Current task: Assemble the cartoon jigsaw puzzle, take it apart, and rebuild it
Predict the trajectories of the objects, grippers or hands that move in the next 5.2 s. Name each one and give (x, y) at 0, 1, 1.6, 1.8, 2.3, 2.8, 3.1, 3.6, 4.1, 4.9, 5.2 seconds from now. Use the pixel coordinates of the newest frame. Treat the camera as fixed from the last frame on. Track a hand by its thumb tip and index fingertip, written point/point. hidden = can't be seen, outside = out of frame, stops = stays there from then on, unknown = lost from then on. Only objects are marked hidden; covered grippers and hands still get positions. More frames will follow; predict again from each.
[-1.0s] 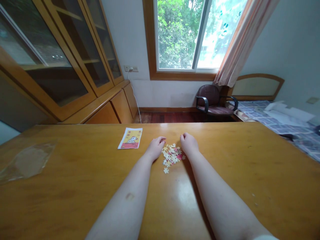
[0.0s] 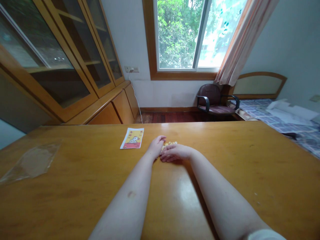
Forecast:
pile of small jigsaw puzzle pieces: (169, 147) (167, 146) (167, 147) (167, 148) (169, 147) (165, 152) (162, 150) (162, 147) (168, 148) stops
left hand: (162, 142)/(166, 138) (162, 139)/(165, 137) (162, 139)/(165, 137) (162, 139)/(165, 138) (166, 140)/(168, 138) (167, 140)/(166, 134) (155, 133)/(160, 132) (148, 132)/(156, 132) (168, 142)/(167, 137) stops
right hand: (163, 154)/(162, 155) (170, 151)/(172, 149) (170, 157)/(169, 152) (170, 155)/(172, 152) (172, 139)/(173, 138) (166, 146)/(164, 140) (160, 161)/(162, 140) (158, 162)/(156, 155) (168, 143)/(168, 136) (166, 160)/(164, 137) (164, 159)/(163, 136)

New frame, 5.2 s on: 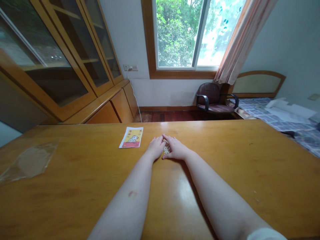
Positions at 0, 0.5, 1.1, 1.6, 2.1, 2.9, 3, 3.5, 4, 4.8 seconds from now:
pile of small jigsaw puzzle pieces: (166, 149) (166, 150) (166, 157) (166, 152) (166, 152) (166, 152) (166, 152) (174, 155) (172, 154) (171, 153)
left hand: (166, 141)/(168, 137) (166, 139)/(167, 136) (168, 139)/(170, 138) (153, 133)/(155, 131) (154, 140)/(151, 134) (158, 140)/(157, 134) (161, 143)/(159, 135) (179, 150)/(178, 140) (169, 141)/(168, 134) (158, 139)/(153, 132)
right hand: (163, 158)/(162, 135) (164, 146)/(163, 135) (165, 145)/(164, 134) (174, 137)/(176, 128) (175, 138)/(183, 129) (178, 140)/(183, 132) (181, 141)/(184, 133) (183, 142)/(185, 134) (183, 141)/(185, 134) (183, 140)/(189, 132)

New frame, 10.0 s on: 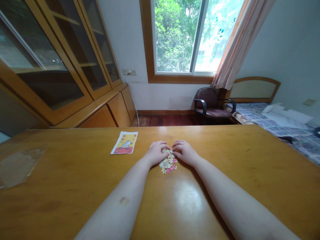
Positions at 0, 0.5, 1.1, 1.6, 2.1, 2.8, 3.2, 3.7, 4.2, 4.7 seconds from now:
left hand: (169, 153)/(170, 150) (169, 153)/(170, 151) (169, 151)/(170, 148) (170, 153)/(172, 147) (165, 147)/(165, 142) (163, 150)/(169, 150) (163, 150)/(169, 150) (162, 148)/(166, 147) (164, 147)/(166, 148) (157, 147)/(162, 146)
right hand: (172, 153)/(172, 152) (174, 152)/(173, 152) (177, 147)/(176, 149) (177, 149)/(175, 149) (173, 151)/(170, 149) (173, 151)/(173, 152) (177, 147)/(176, 147) (174, 151)/(171, 149) stops

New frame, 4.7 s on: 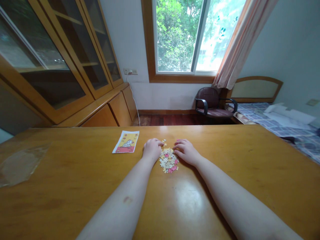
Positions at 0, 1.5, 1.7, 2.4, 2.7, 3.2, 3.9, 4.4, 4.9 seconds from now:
left hand: (158, 146)/(164, 145) (166, 150)/(172, 147) (166, 150)/(171, 148) (166, 149)/(171, 147) (167, 149)/(171, 148) (167, 149)/(171, 148) (163, 147)/(167, 147) (162, 148)/(166, 149) (163, 148)/(167, 151)
right hand: (174, 151)/(173, 150) (178, 147)/(175, 147) (179, 146)/(176, 146) (177, 149)/(175, 148) (175, 151)/(174, 148) (175, 151)/(173, 147) (182, 145)/(180, 146) (178, 147)/(176, 146) (172, 156)/(169, 150)

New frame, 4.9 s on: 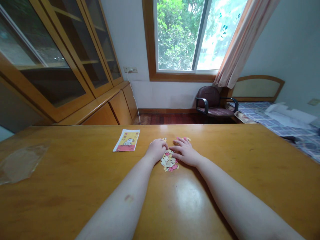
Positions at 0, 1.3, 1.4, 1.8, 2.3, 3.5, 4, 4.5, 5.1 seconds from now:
right hand: (173, 155)/(170, 148) (173, 152)/(172, 147) (174, 151)/(173, 146) stops

